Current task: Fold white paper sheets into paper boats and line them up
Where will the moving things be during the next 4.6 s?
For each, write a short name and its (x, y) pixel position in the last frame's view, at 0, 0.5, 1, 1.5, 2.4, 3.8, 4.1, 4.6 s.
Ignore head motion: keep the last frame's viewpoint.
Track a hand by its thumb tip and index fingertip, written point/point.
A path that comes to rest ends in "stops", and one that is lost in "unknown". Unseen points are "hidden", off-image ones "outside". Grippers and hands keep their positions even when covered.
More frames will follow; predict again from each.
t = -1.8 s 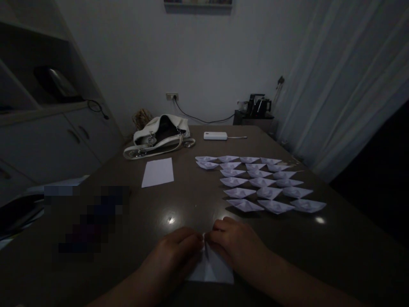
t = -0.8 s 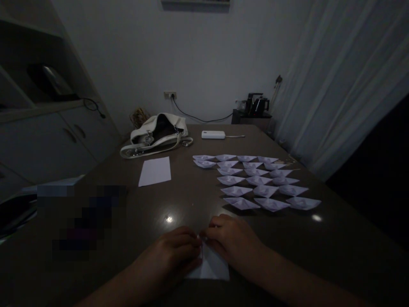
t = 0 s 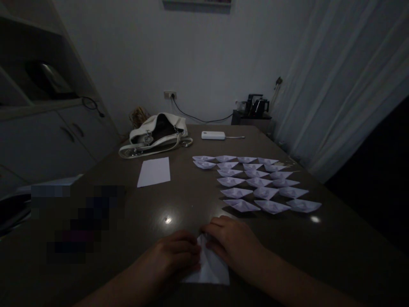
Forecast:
partly folded white paper: (206, 262) (205, 264) (198, 265) (197, 264) (202, 261) (201, 262) (202, 262) (200, 265)
left hand: (200, 265)/(205, 269) (199, 266)/(203, 271) (188, 255)/(202, 261) (189, 254)/(198, 253) (187, 260)/(205, 263) (188, 264)/(199, 263) (191, 264)/(201, 263) (189, 264)/(198, 265)
right hand: (210, 243)/(201, 236) (207, 242)/(205, 245) (201, 245)/(202, 247) (201, 255)/(202, 248) (206, 247)/(210, 233) (205, 243)/(207, 235) (206, 240)/(208, 233) (210, 251)/(207, 256)

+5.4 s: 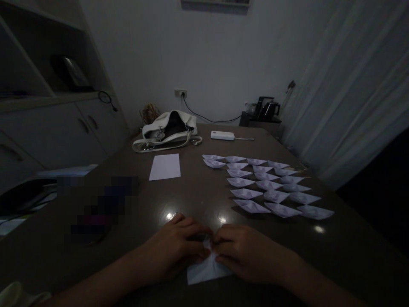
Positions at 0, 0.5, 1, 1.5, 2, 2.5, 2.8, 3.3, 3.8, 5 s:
left hand: (202, 258)/(210, 259) (200, 258)/(210, 259) (204, 269)/(207, 260) (205, 270)/(208, 261) (205, 269)/(208, 260) (205, 269)/(207, 262) (206, 269)/(216, 255) (206, 268)/(217, 259) (205, 266)/(216, 258) (207, 261)/(210, 254)
right hand: (218, 262)/(211, 258) (218, 262)/(210, 259) (220, 265)/(212, 252) (218, 266)/(212, 256) (218, 258)/(212, 258) (218, 258)/(213, 257) (218, 247)/(213, 250) (217, 240)/(215, 241) (226, 252)/(227, 245) (213, 255)/(205, 248)

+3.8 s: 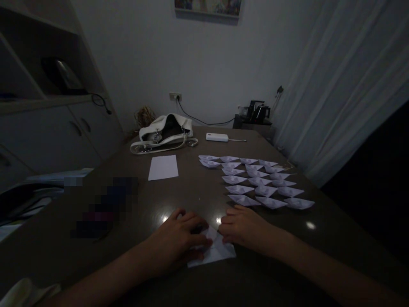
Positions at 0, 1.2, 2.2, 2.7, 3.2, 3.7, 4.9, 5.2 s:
partly folded white paper: (212, 246) (208, 245) (206, 246) (205, 244) (205, 246) (207, 241) (207, 220) (207, 218)
left hand: (204, 253)/(214, 246) (205, 248)/(208, 244) (202, 242)/(205, 248) (204, 229)/(202, 230) (187, 247)/(187, 253) (195, 249)/(201, 243) (203, 216)/(204, 214) (203, 220)/(204, 208)
right hand: (222, 241)/(223, 235) (210, 244)/(203, 239) (213, 243)/(204, 239) (213, 241)/(207, 241) (213, 243)/(207, 243) (220, 255)/(209, 242) (212, 217)/(210, 218) (211, 217)/(211, 210)

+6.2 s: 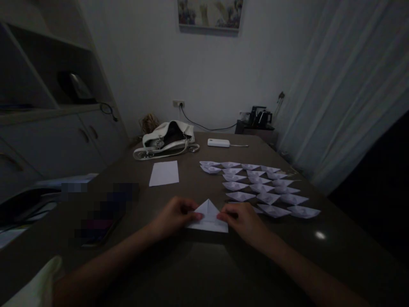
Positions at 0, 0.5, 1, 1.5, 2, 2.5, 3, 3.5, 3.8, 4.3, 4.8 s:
partly folded white paper: (208, 217) (211, 223) (211, 213) (209, 222) (208, 231) (206, 224) (208, 224) (208, 221) (209, 222) (209, 227) (214, 220)
left hand: (204, 217)/(203, 217) (209, 221)/(208, 222) (203, 212)/(197, 220) (198, 224)/(204, 224) (202, 235)/(200, 241) (200, 227)/(200, 222) (197, 234)/(209, 241) (199, 225)/(203, 224) (203, 217)/(208, 218) (210, 220)/(208, 232) (210, 217)/(206, 236)
right hand: (218, 216)/(220, 222) (210, 226)/(214, 228) (221, 212)/(229, 223) (219, 221)/(214, 224) (216, 233)/(214, 238) (215, 226)/(213, 222) (216, 228)/(214, 228) (217, 226)/(212, 224) (212, 217)/(212, 218) (214, 212)/(218, 222) (224, 201)/(226, 216)

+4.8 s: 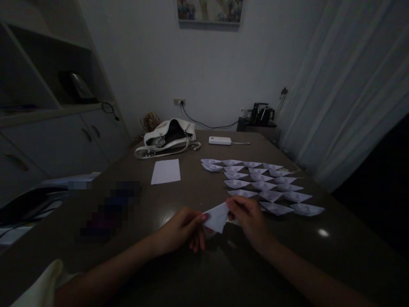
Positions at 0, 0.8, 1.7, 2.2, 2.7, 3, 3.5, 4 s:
partly folded white paper: (216, 217) (220, 224) (213, 244) (211, 224) (215, 222) (219, 222) (218, 225) (208, 207)
left hand: (212, 215)/(208, 233) (214, 231)/(205, 247) (210, 238)/(225, 230) (217, 233)/(215, 215) (214, 227)/(215, 212) (213, 231)/(217, 210) (214, 229)/(217, 218) (207, 210)/(207, 209)
right hand: (226, 199)/(228, 214) (217, 215)/(223, 222) (228, 212)/(222, 226) (211, 221)/(220, 206) (215, 220)/(219, 210) (215, 221)/(215, 208) (210, 225)/(215, 216) (214, 217)/(211, 206)

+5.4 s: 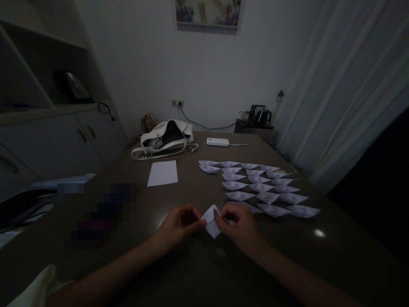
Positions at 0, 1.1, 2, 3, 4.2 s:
left hand: (210, 225)/(203, 223) (207, 219)/(210, 220) (203, 219)/(203, 211) (205, 226)/(204, 219) (209, 219)/(204, 229)
right hand: (214, 216)/(220, 225) (211, 219)/(210, 205) (211, 222)/(209, 212) (211, 231)/(208, 220) (215, 209)/(215, 215)

